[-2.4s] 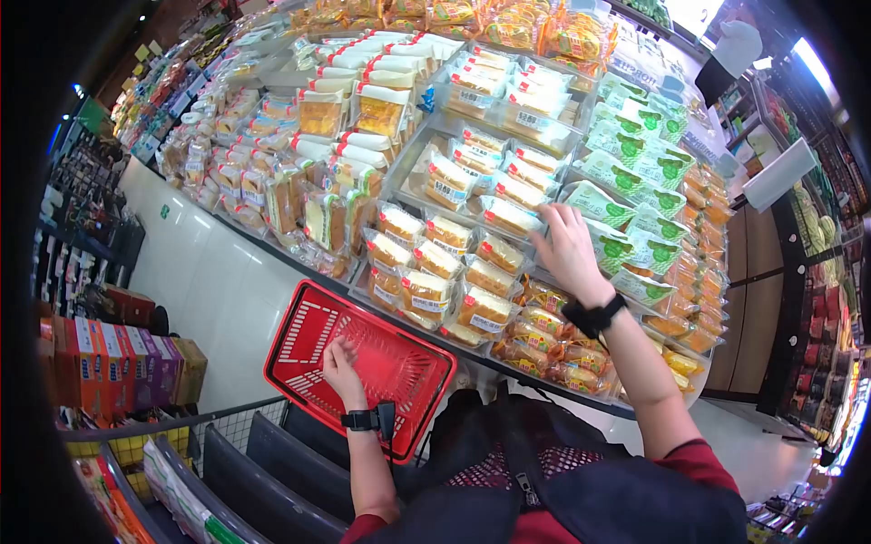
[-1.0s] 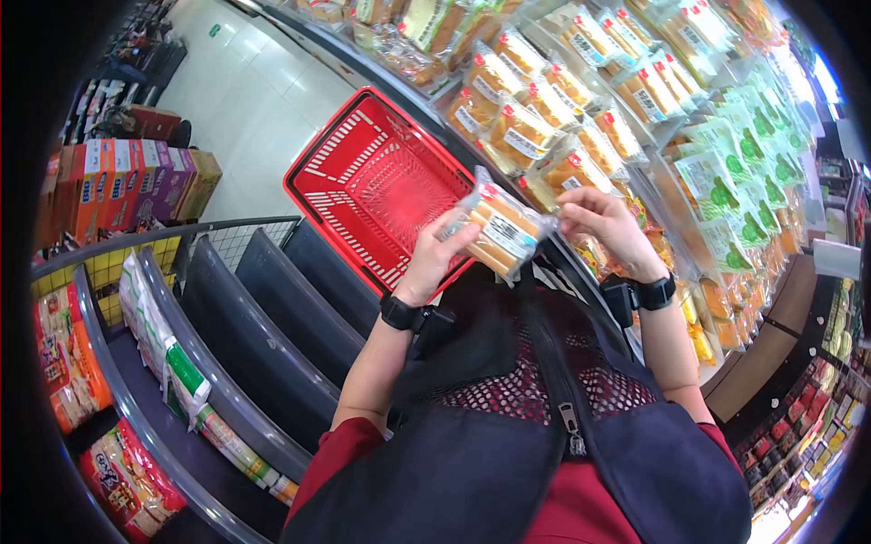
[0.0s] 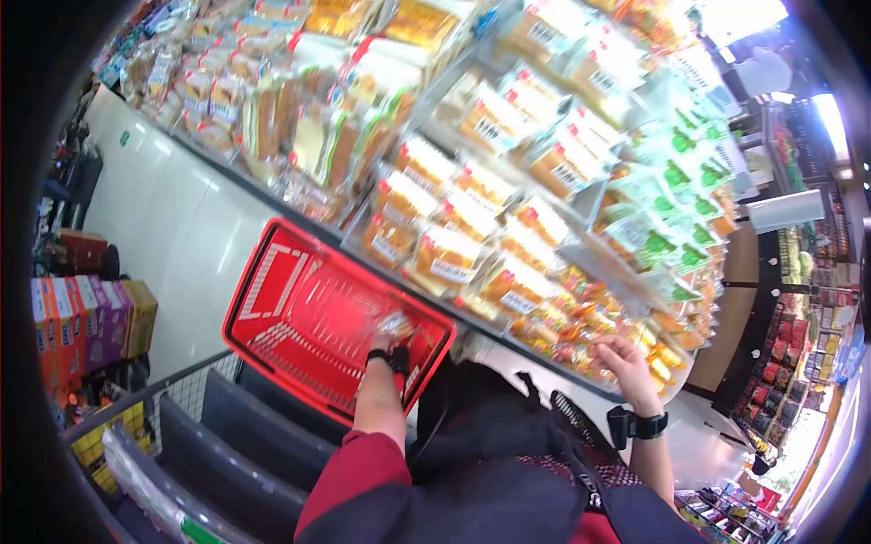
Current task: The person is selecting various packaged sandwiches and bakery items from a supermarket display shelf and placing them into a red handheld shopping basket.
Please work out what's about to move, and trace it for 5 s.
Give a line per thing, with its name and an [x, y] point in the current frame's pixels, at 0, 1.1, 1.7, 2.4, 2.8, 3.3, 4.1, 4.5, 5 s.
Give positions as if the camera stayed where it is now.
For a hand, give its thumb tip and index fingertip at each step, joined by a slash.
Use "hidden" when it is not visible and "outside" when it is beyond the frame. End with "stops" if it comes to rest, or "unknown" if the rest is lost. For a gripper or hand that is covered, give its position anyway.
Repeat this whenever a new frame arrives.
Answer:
clear-wrapped sandwich cake with white and blue label: [393, 328] [408, 378] [408, 378] hidden hidden hidden hidden hidden hidden
clear-wrapped sandwich cake with white and blue label: [559, 169] [618, 220] [480, 381] [392, 332] stops
clear-wrapped sandwich cake with white and blue label: [580, 147] [580, 147] [580, 147] [580, 147] [580, 147] [577, 141] [578, 368] [478, 379] [345, 343]
left hand: [391, 330]/[395, 332] [389, 362]/[389, 348] [465, 397]/[470, 370] [388, 338]/[387, 338] [396, 332]/[394, 333] [354, 345]/[341, 343] [527, 369]/[540, 345] [459, 397]/[456, 363] [339, 351]/[340, 345]
right hand: [600, 347]/[593, 345] [680, 219]/[673, 220] [555, 350]/[542, 339] [589, 364]/[582, 357] [625, 270]/[622, 260] [600, 143]/[600, 144] [625, 339]/[617, 339] [599, 349]/[583, 334] [593, 360]/[579, 358]

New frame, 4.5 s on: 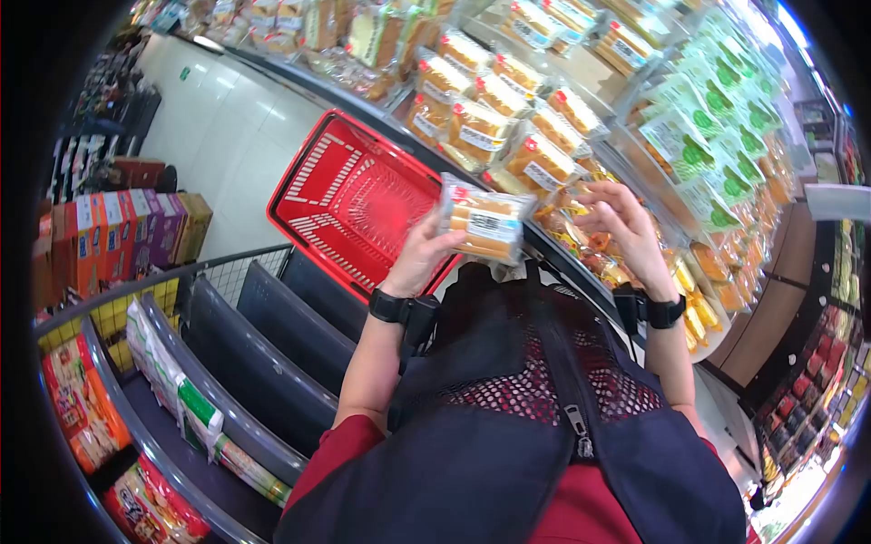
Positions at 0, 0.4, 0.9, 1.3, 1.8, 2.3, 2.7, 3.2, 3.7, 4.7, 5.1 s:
clear-wrapped sandwich cake with white and blue label: [483, 223] [385, 220] [411, 203] [410, 203] [410, 203] [410, 203] [410, 203] [410, 203] [410, 203] hidden hidden
clear-wrapped sandwich cake with white and blue label: [625, 49] [625, 49] [625, 49] [625, 49] [611, 26] [618, 2] [565, 173] [481, 230] [380, 227] [414, 199] [406, 203]
left hand: [461, 232]/[467, 208] [377, 226]/[380, 224] [411, 213]/[410, 217] [419, 216]/[412, 219] [415, 215]/[411, 212] [428, 196]/[426, 189] [450, 166]/[492, 167] [457, 239]/[465, 220] [378, 229]/[379, 229] [400, 205]/[407, 210] [382, 223]/[383, 220]
right hand: [601, 204]/[588, 192] [602, 228]/[590, 229] [620, 250]/[612, 248] [641, 138]/[638, 133] [635, 32]/[638, 33] [649, 9]/[648, 3] [621, 146]/[622, 147] [535, 205]/[530, 195] [572, 233]/[567, 230] [587, 42]/[597, 25] [571, 14]/[578, 13]

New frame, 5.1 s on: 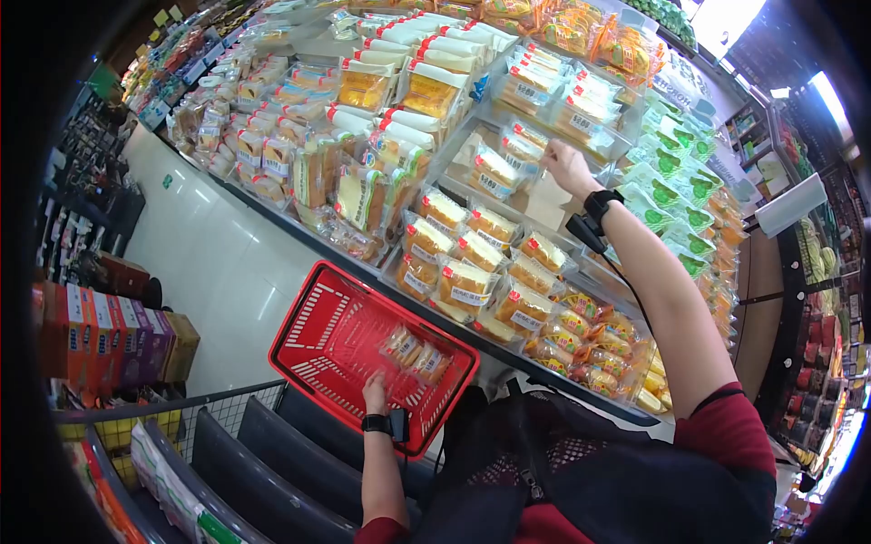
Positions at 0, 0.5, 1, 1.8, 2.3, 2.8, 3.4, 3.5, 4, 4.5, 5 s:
clear-wrapped sandwich cake with white and blue label: [520, 151] [579, 302] [558, 365] [417, 373] [428, 370] [434, 374] [434, 374] [434, 374] [434, 374] [434, 374] hidden
clear-wrapped sandwich cake with white and blue label: [493, 173] [493, 173] [493, 173] [493, 173] [493, 173] [501, 181] [527, 180] [545, 277] [499, 379] [397, 382] [428, 365]
left hand: [380, 371]/[380, 367] [473, 343]/[488, 328] [530, 371]/[532, 352] [412, 384]/[407, 381] [429, 381]/[419, 377] [410, 390]/[399, 387] [420, 350]/[423, 339] [437, 341]/[453, 329] [483, 382]/[484, 362] [396, 390]/[392, 383] [432, 380]/[421, 365]
right hand: [541, 158]/[546, 155] [625, 286]/[624, 285] [591, 344]/[589, 344] [571, 376]/[567, 377] [583, 332]/[581, 331] [512, 187]/[526, 173] [574, 193]/[578, 188] [587, 250]/[589, 245] [536, 362]/[533, 354] [560, 372]/[555, 364] [574, 326]/[570, 317]

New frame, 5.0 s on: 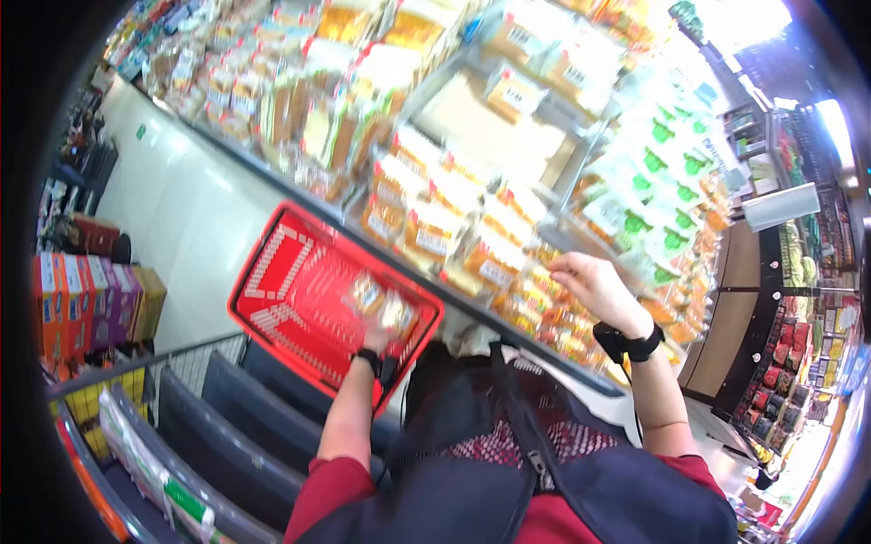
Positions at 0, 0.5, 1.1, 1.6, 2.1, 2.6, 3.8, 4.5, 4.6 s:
clear-wrapped sandwich cake with white and blue label: [513, 94] [508, 96] [526, 134] [494, 309] [348, 344] [406, 326] [411, 344] [481, 83] [482, 81]
left hand: [398, 331]/[387, 315] [397, 340]/[374, 323] [365, 308]/[353, 289] [457, 316]/[466, 299] [357, 356]/[350, 343] [410, 342]/[398, 332] [373, 343]/[375, 334] [318, 356]/[311, 346] [319, 361]/[311, 352]
right hand: [558, 279]/[554, 269] [525, 102]/[542, 88] [574, 138]/[574, 138] [530, 293]/[532, 290] [519, 339]/[510, 323] [572, 333]/[565, 322] [440, 355]/[412, 308] [501, 83]/[512, 81] [503, 85]/[513, 85]

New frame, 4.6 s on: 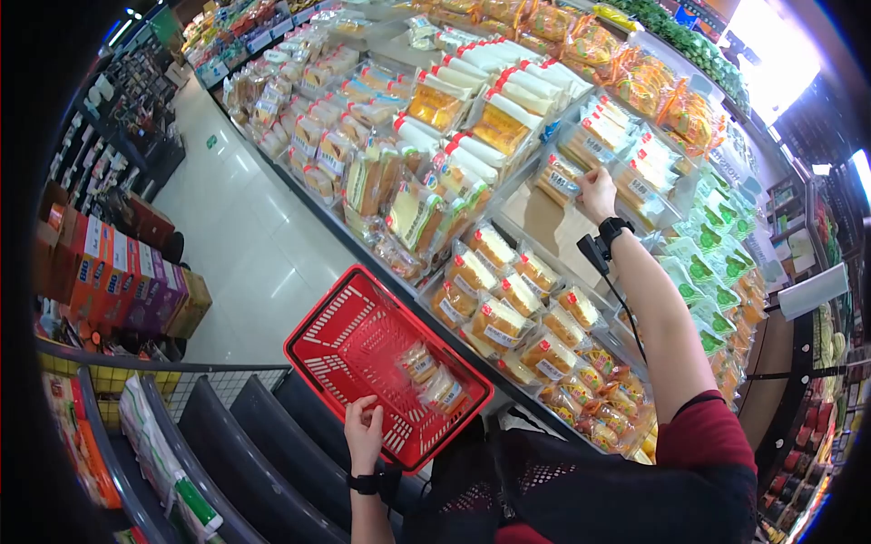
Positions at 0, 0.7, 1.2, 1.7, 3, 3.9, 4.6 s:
clear-wrapped sandwich cake with white and blue label: hidden hidden hidden hidden hidden [413, 393] [451, 392]
clear-wrapped sandwich cake with white and blue label: [442, 390] [442, 390] [442, 390] [456, 388] [501, 436] [517, 196] [561, 212]
clear-wrapped sandwich cake with white and blue label: [561, 178] [555, 182] [576, 189] stops
left hand: [378, 409]/[372, 399] [399, 413]/[394, 406] [418, 353]/[413, 346] [442, 401]/[434, 393] [472, 395]/[474, 396] [336, 410]/[344, 405] [439, 395]/[428, 386]
right hand: [575, 180]/[584, 180] [576, 191]/[571, 194] [641, 180]/[642, 168] [638, 381]/[635, 368] [524, 426]/[514, 409] [541, 190]/[540, 192] [645, 355]/[639, 343]

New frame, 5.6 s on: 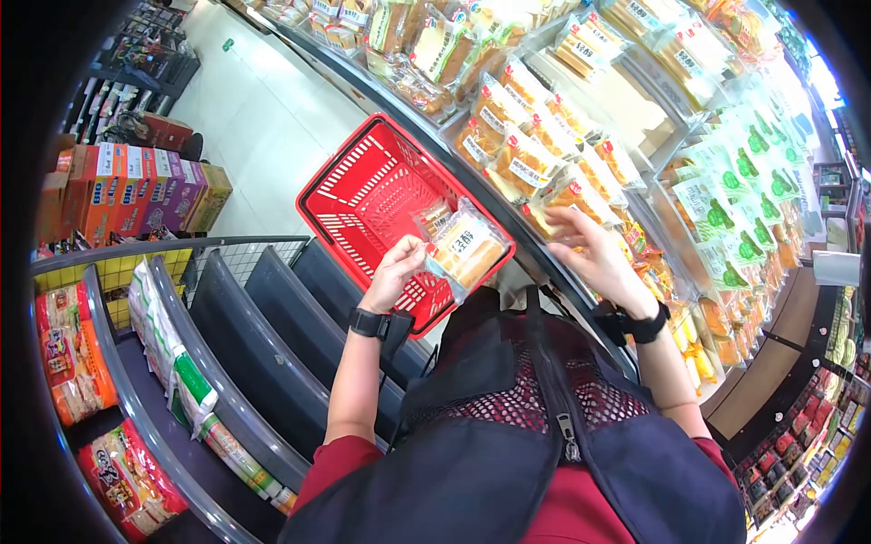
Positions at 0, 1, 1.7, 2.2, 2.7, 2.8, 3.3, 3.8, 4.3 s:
clear-wrapped sandwich cake with white and blue label: [435, 218] [435, 218] [435, 218] [435, 218] [435, 218] [436, 219] [440, 233] [512, 237] [606, 52]
clear-wrapped sandwich cake with white and blue label: [464, 248] [561, 150] [565, 65] [553, 55] stops
left hand: [415, 251]/[418, 252] [426, 204]/[434, 187] [380, 270]/[385, 263] [422, 249]/[419, 246] [446, 245]/[445, 248] [448, 248]/[448, 250] [416, 231]/[418, 234] [479, 215]/[477, 220] [424, 210]/[433, 211]
right hand: [552, 244]/[551, 218] [609, 139]/[594, 140] [592, 67]/[589, 67] [661, 117]/[654, 107] [691, 288]/[686, 279] [687, 281]/[681, 273] [582, 234]/[575, 220] [531, 251]/[531, 222] [623, 65]/[628, 56]

